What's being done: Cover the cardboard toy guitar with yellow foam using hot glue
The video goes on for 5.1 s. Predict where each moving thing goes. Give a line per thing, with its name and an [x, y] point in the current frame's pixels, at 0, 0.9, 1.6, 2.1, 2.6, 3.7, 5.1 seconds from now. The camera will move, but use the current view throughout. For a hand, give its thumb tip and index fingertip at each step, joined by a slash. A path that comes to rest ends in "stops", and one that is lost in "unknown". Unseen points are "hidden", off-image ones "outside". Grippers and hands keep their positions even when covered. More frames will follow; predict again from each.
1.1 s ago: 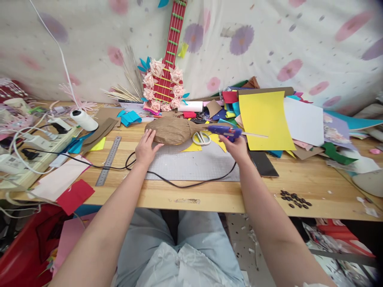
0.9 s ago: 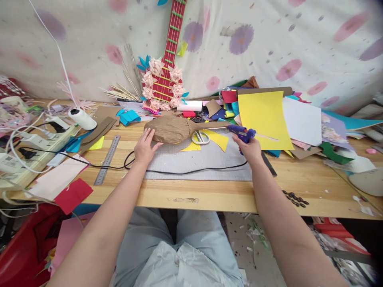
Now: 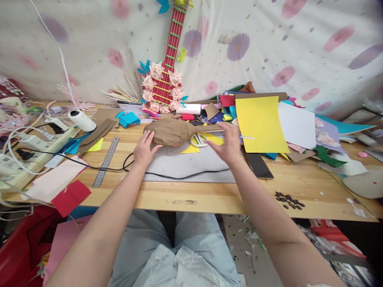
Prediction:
cardboard toy guitar: [175, 132] [173, 132] [173, 133] [172, 133] [173, 132] [174, 130] [136, 152]
left hand: [161, 144]/[154, 131] [161, 145]/[156, 133] [161, 145]/[156, 133] [160, 146]/[155, 134] [160, 145]/[163, 139] [165, 145]/[161, 132] [134, 115]/[125, 120]
right hand: [207, 140]/[216, 123] [175, 152]/[174, 135] [173, 149]/[174, 137] [173, 149]/[173, 137] [185, 132]/[184, 135] [202, 132]/[197, 133] [189, 153]/[190, 143]

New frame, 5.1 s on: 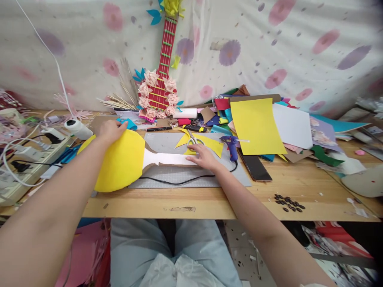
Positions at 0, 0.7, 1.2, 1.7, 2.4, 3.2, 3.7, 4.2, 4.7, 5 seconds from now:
cardboard toy guitar: [133, 159] [134, 144] stops
curved yellow foam offcut: [212, 144] [212, 144] [202, 139] [197, 124] [174, 153] [176, 155] [177, 156] stops
left hand: [130, 123]/[121, 128] [156, 144]/[156, 137] [156, 150]/[156, 142] [152, 149]/[149, 152] [155, 154]/[160, 149] [154, 157]/[159, 152] [156, 158]/[162, 152] [152, 156]/[153, 139] [159, 157]/[162, 152] [159, 157]/[161, 152]
right hand: [186, 158]/[187, 148] [182, 152]/[183, 146] [205, 139]/[204, 136] [204, 116]/[205, 114] [172, 144]/[173, 142] [195, 153]/[193, 152] [195, 155]/[194, 151] [194, 154]/[193, 151] [197, 156]/[195, 152] [198, 155]/[195, 153]

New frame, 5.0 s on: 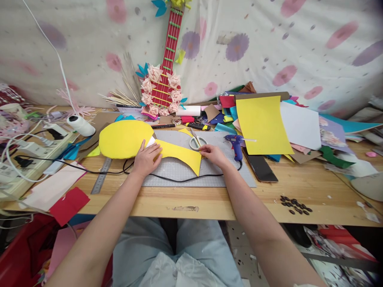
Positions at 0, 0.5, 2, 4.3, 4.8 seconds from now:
curved yellow foam offcut: [182, 155] [182, 154] [183, 153] [152, 146] [165, 138]
left hand: [161, 154]/[164, 150] [161, 154]/[164, 151] [166, 158]/[164, 148] [137, 130]/[137, 130] [162, 134]/[165, 134]
right hand: [201, 153]/[198, 151] [198, 149]/[197, 146] [210, 135]/[207, 138] [158, 146]/[159, 131] [169, 139]/[168, 130]

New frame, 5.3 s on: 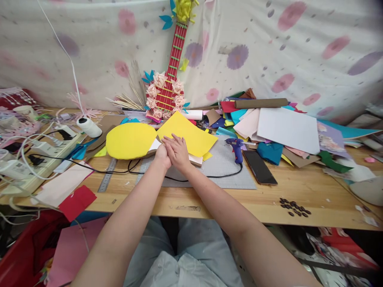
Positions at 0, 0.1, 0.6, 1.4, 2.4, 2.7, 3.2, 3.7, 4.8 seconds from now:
curved yellow foam offcut: hidden hidden hidden hidden hidden [174, 141] hidden hidden [183, 123]
thin yellow foam scrap: [207, 156] [207, 156] [207, 156] [211, 150] [180, 141] [174, 140] hidden hidden [178, 131]
left hand: [170, 140]/[175, 133] [170, 140]/[176, 134] [171, 139]/[174, 139] [167, 139]/[168, 142] [173, 137]/[174, 138] [171, 137]/[175, 138] [170, 133]/[168, 138] [165, 134]/[165, 139] [173, 124]/[176, 127]
right hand: [167, 144]/[161, 140] [168, 143]/[163, 141] [169, 137]/[167, 138] [214, 150]/[213, 147] [177, 141]/[173, 135] [175, 145]/[173, 146] [179, 139]/[179, 143] [171, 142]/[177, 144] [182, 132]/[184, 129]

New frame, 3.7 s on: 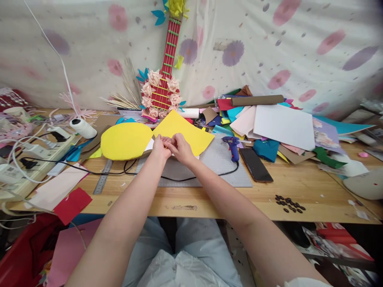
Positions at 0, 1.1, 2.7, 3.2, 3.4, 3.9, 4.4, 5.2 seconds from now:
cardboard toy guitar: [137, 141] [137, 141] [143, 132] [181, 111] [179, 107] [151, 138] [147, 143] [143, 141]
large yellow foam sheet: [184, 132] [184, 132] [184, 132] [178, 140] [175, 140] [170, 147] [171, 155] [175, 155]
curved yellow foam offcut: hidden [173, 127] [78, 188] stops
left hand: [161, 134]/[161, 139] [169, 123]/[172, 127] [107, 108]/[103, 110] [171, 148]/[172, 142] [174, 156]/[173, 147] [166, 166]/[171, 165] [157, 161]/[162, 162] [171, 152]/[174, 144]
right hand: [167, 142]/[173, 143] [178, 131]/[180, 128] [173, 152]/[175, 151] [198, 136]/[194, 132] [197, 136]/[192, 131] [177, 147]/[175, 145] [172, 146]/[172, 146] [201, 133]/[200, 131]

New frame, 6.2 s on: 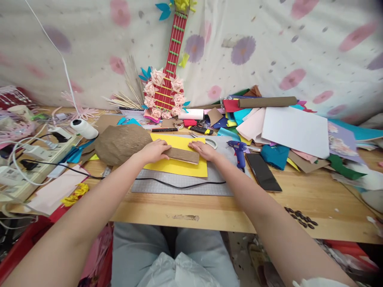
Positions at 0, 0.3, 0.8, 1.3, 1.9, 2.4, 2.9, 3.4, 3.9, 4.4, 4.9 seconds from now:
cardboard toy guitar: [135, 147] [134, 147] [141, 154] [140, 154] [138, 154] [138, 155] [138, 155] [137, 153] [135, 153] [136, 149] [142, 150]
left hand: [168, 158]/[171, 150] [168, 158]/[170, 150] [172, 164]/[175, 154] [167, 162]/[171, 158] [168, 162]/[171, 154] [174, 170]/[174, 166] [173, 168]/[174, 161] [167, 162]/[173, 152] [143, 162]/[155, 144] [159, 159]/[164, 156] [181, 182]/[180, 168]
right hand: [192, 146]/[188, 146] [204, 140]/[198, 136] [193, 156]/[190, 155] [193, 156]/[190, 156] [187, 165]/[187, 156] [186, 165]/[186, 156] [208, 151]/[208, 144] [207, 142]/[208, 139] [181, 165]/[181, 155] [181, 164]/[181, 153] [185, 157]/[185, 147]

